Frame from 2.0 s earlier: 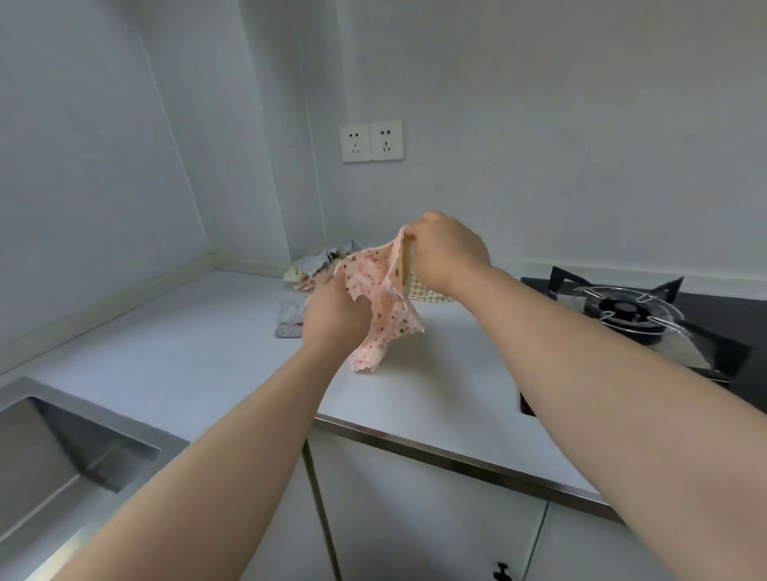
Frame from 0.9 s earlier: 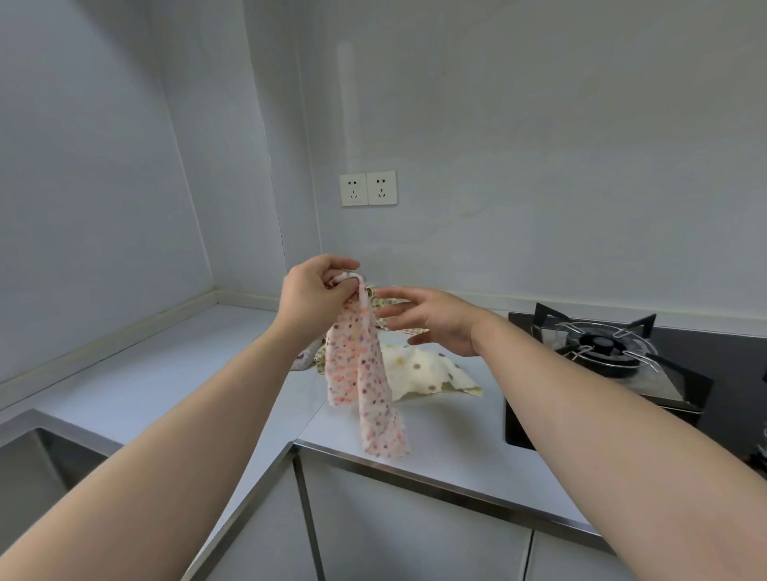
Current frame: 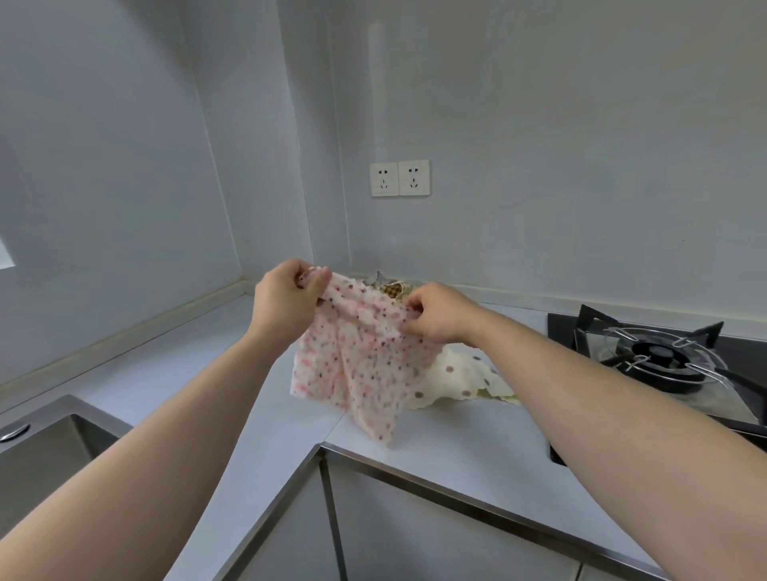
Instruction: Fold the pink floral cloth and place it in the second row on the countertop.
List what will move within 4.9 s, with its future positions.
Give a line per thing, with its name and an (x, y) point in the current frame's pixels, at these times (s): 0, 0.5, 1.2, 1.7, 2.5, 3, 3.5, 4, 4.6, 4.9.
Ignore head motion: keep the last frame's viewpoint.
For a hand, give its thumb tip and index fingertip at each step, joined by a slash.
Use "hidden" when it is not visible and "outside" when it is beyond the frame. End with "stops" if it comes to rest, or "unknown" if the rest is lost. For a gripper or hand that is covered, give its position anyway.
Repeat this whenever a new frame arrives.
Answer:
pink floral cloth: (363, 350) (348, 396) (331, 428) (331, 418) (331, 398) (330, 393) (327, 386) (322, 411) stops
left hand: (325, 267)/(317, 286) (292, 426)/(295, 429) (267, 402)/(263, 411) (277, 398)/(279, 395) (266, 366)/(278, 364) (273, 364)/(272, 366) (270, 360)/(268, 364) (281, 414)/(262, 421) (322, 404)/(317, 379) (277, 406)/(263, 391)
right hand: (405, 326)/(415, 325) (412, 420)/(392, 426) (386, 407)/(372, 396) (381, 389)/(381, 387) (388, 381)/(380, 357) (385, 362)/(385, 361) (387, 357)/(386, 357) (364, 427)/(368, 422) (335, 412)/(338, 384) (348, 402)/(367, 377)

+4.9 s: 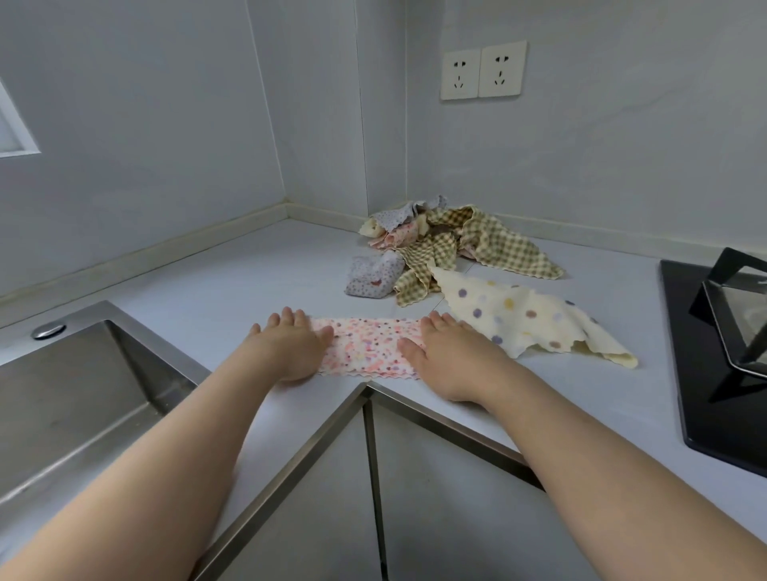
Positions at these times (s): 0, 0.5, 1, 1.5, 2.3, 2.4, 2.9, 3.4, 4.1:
pink floral cloth: (369, 346) (364, 349) (370, 348) (386, 352) (404, 361) (400, 346) (399, 324) (383, 307) (405, 323)
left hand: (318, 334)/(303, 317) (297, 303)/(293, 300) (285, 293)/(315, 292) (310, 280)/(342, 288) (325, 289)/(362, 301) (342, 295)/(376, 305) (448, 341)/(426, 287) (377, 268)/(384, 266) (369, 273)/(380, 282)
right hand: (402, 338)/(425, 313) (411, 336)/(410, 308) (418, 327)/(416, 305) (433, 326)/(397, 326) (442, 338)/(413, 329) (423, 331)/(423, 324) (424, 309)/(442, 313) (413, 308)/(414, 289) (433, 272)/(447, 297)

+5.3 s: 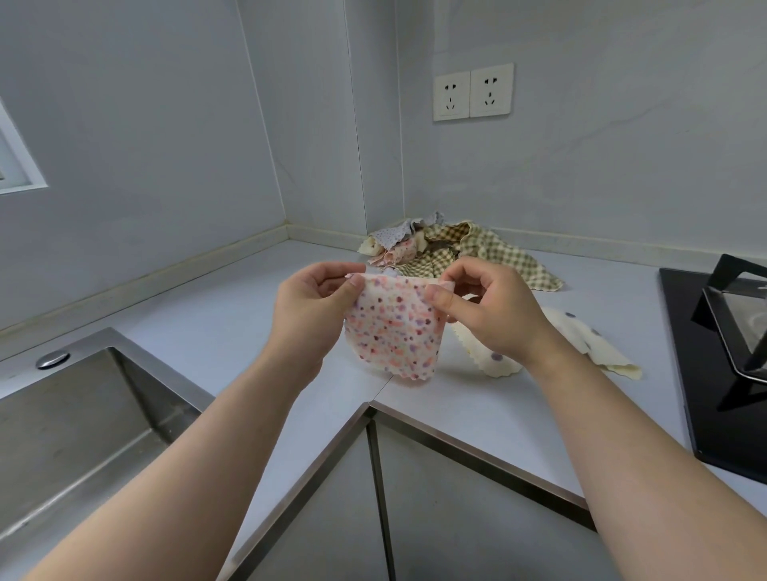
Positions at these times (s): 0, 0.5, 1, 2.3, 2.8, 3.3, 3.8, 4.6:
pink floral cloth: (397, 326) (401, 323) (395, 342) outside hidden hidden hidden hidden
left hand: (358, 278)/(362, 270) (354, 274)/(360, 291) (346, 293)/(364, 328) outside unknown
right hand: (426, 293)/(442, 297) (423, 280)/(428, 274) (416, 284)/(418, 281) unknown

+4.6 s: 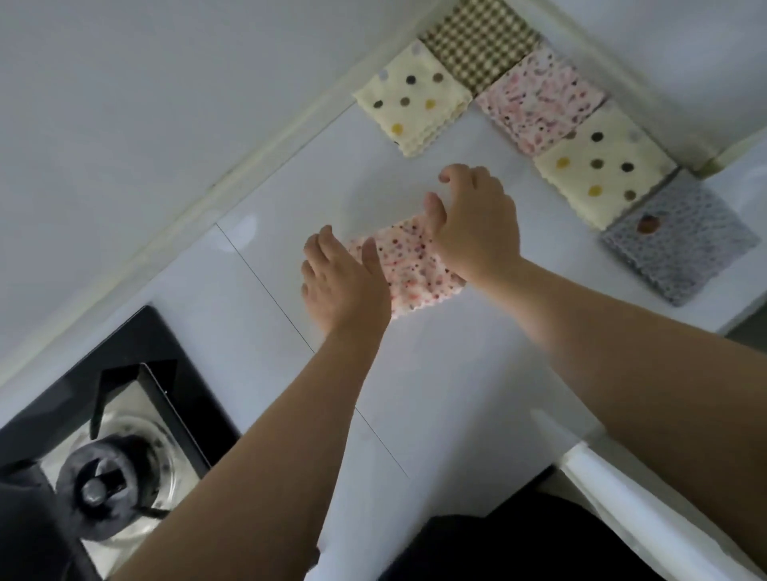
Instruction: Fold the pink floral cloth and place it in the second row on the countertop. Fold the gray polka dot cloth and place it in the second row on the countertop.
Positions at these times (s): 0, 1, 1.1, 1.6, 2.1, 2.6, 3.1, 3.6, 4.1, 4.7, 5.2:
pink floral cloth: (407, 265) (345, 146) (343, 145) (350, 153) (350, 153) (350, 153) (350, 153) hidden hidden hidden hidden
left hand: (365, 245)/(327, 232) (354, 176)/(343, 148) (353, 172)/(341, 144) (332, 247)/(336, 216) (282, 375)/(302, 354) outside outside outside outside outside outside
right hand: (434, 192)/(447, 180) (381, 143)/(369, 124) (383, 140)/(368, 118) (373, 180)/(382, 196) (369, 324)/(372, 359) outside outside outside outside outside outside

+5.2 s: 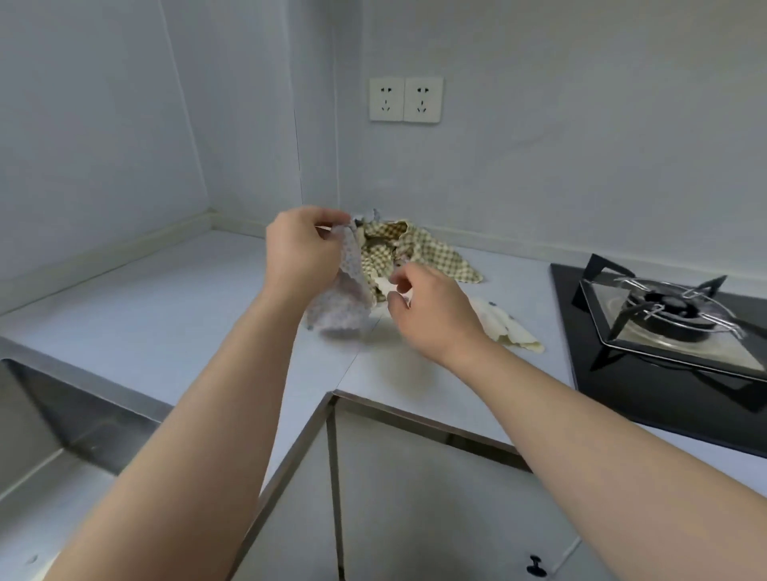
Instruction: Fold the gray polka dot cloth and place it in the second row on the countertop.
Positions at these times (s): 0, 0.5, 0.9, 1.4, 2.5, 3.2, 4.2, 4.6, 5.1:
gray polka dot cloth: (340, 287) (378, 283) (392, 280) (373, 279) (371, 303) (334, 271) (324, 342) (329, 346) (332, 364)
left hand: (331, 227)/(347, 216) (323, 182)/(352, 173) (369, 226)/(350, 215) (320, 210)/(325, 225) (393, 275)/(357, 238) (261, 209)/(251, 235) (265, 286)/(265, 275) (251, 307)/(258, 298) (254, 412)/(275, 404)
right hand: (392, 291)/(390, 282) (413, 248)/(396, 253) (423, 201)/(438, 204) (417, 204)/(420, 217) (367, 211)/(362, 217) (386, 194)/(385, 204) (390, 274)/(366, 274) (392, 292)/(379, 288) (412, 349)/(397, 349)

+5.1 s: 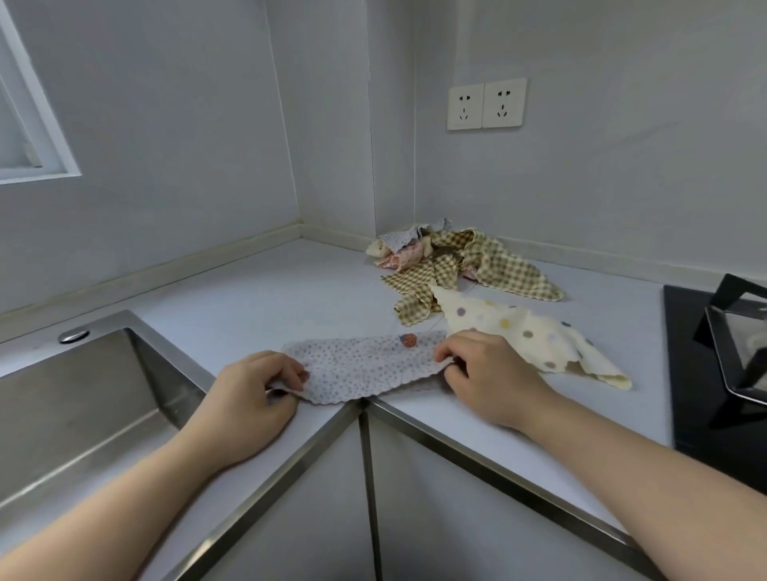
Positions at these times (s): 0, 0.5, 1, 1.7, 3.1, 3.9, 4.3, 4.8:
gray polka dot cloth: (364, 365) (367, 365) (359, 366) (369, 352) (348, 325) (358, 319) (360, 353) (371, 361)
left hand: (282, 400)/(298, 395) (294, 397)/(305, 391) (297, 397)/(313, 383) (317, 366)/(315, 368) (288, 302)/(284, 304) (303, 335)/(302, 331) (301, 372)/(293, 365) (345, 326)/(340, 317)
right hand: (452, 362)/(437, 360) (458, 364)/(439, 357) (426, 387)/(414, 384) (431, 338)/(428, 335) (412, 300)/(419, 297) (429, 315)/(421, 320) (444, 344)/(436, 353) (402, 316)/(385, 317)

